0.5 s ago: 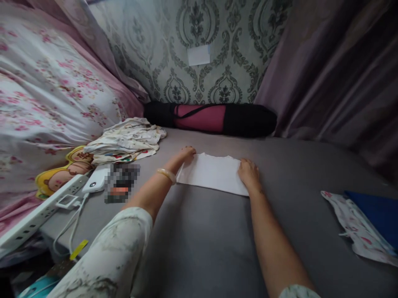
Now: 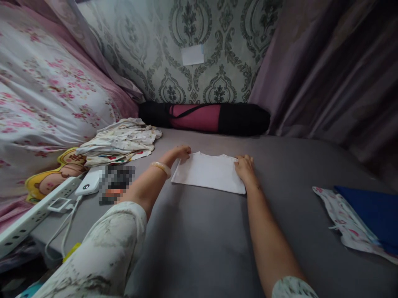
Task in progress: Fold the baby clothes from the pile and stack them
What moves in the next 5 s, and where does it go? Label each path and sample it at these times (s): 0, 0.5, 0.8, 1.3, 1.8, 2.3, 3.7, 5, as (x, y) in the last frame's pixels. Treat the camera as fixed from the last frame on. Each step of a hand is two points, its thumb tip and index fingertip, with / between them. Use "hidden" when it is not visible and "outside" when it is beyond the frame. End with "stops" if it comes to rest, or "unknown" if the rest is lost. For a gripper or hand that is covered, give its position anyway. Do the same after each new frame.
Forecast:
white folded baby shirt: (210, 173) (212, 166) (219, 131) (214, 165) (215, 171) (211, 170) stops
left hand: (187, 158)/(190, 156) (185, 146)/(188, 144) (186, 131)/(188, 129) (181, 169)/(187, 168) (183, 165)/(191, 163) (210, 164)/(209, 158) (195, 161)/(194, 156) (192, 159)/(194, 154)
right hand: (237, 162)/(236, 158) (244, 153)/(240, 149) (255, 143)/(251, 138) (244, 176)/(239, 174) (237, 166)/(232, 163) (211, 167)/(212, 159) (226, 163)/(234, 157) (211, 162)/(216, 157)

